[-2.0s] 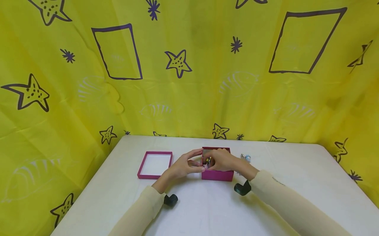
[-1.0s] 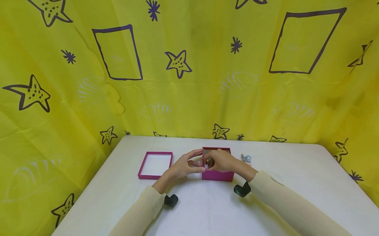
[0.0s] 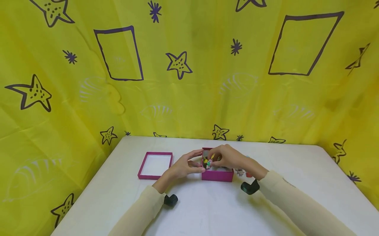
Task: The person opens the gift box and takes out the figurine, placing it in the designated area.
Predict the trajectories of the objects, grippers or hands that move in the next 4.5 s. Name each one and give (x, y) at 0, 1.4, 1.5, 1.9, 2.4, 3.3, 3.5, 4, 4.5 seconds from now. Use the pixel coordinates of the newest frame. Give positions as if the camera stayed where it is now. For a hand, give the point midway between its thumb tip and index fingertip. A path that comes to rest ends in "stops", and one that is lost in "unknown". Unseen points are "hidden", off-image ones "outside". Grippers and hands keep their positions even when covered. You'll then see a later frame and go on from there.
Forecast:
pink and teal figurine: (208, 165) (229, 158) (232, 158) (243, 159) (254, 164) (257, 171) stops
right hand: (212, 164) (234, 159) (236, 159) (247, 161) (259, 165) (261, 172) stops

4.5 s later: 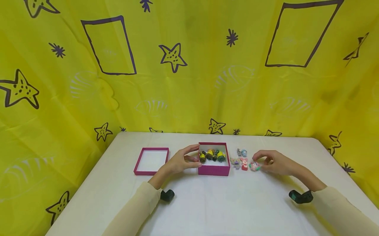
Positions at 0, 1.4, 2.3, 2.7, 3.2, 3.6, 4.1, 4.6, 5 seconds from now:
right hand: (259, 165) (258, 164) (255, 154) (250, 149) (235, 147) (224, 149) (218, 154) stops

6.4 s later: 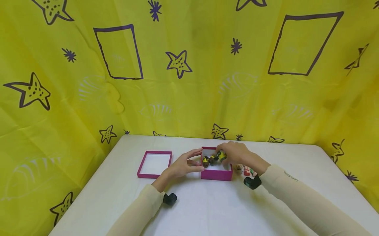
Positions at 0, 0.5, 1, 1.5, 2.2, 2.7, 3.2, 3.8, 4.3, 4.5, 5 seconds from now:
yellow and green minion figurine: (221, 155) (222, 154) (222, 154) (222, 155) (223, 158) (221, 160) (223, 164) (222, 163) (220, 159) (218, 155) (222, 160)
yellow and brown minion figurine: (213, 159) (216, 159) (218, 162) (218, 164) stops

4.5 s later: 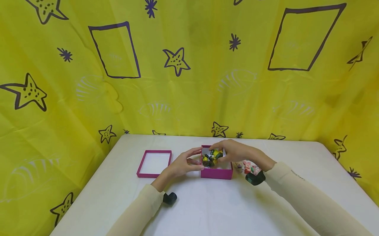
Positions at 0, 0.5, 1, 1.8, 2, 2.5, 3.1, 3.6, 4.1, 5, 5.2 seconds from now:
yellow and green minion figurine: (217, 154) (222, 159) (222, 154) (233, 155) (239, 159) (245, 173) (242, 184) stops
right hand: (217, 158) (220, 163) (221, 156) (234, 157) (240, 161) (246, 176) (244, 187) (245, 186) (246, 178) (224, 158) (222, 161)

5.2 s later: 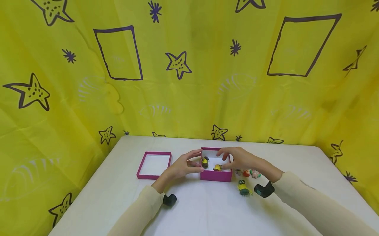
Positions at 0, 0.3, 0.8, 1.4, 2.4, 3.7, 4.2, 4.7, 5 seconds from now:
yellow and brown minion figurine: (218, 168) (218, 168) (218, 168) (217, 167) (222, 153) (254, 182) (252, 185) stops
right hand: (222, 163) (219, 166) (220, 170) (220, 169) (225, 155) (257, 182) (255, 185) stops

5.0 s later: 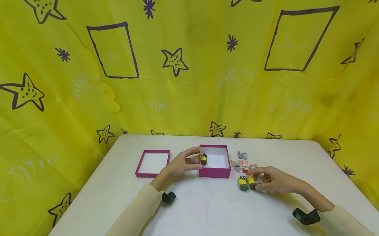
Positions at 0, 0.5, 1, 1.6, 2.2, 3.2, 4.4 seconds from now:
yellow and dark olive minion figurine: (204, 159) (204, 159) (204, 159) (204, 159) (204, 159) (204, 159) (227, 153)
right hand: (254, 182) (254, 174) (237, 158) (213, 156) (207, 159) (206, 161) (230, 156)

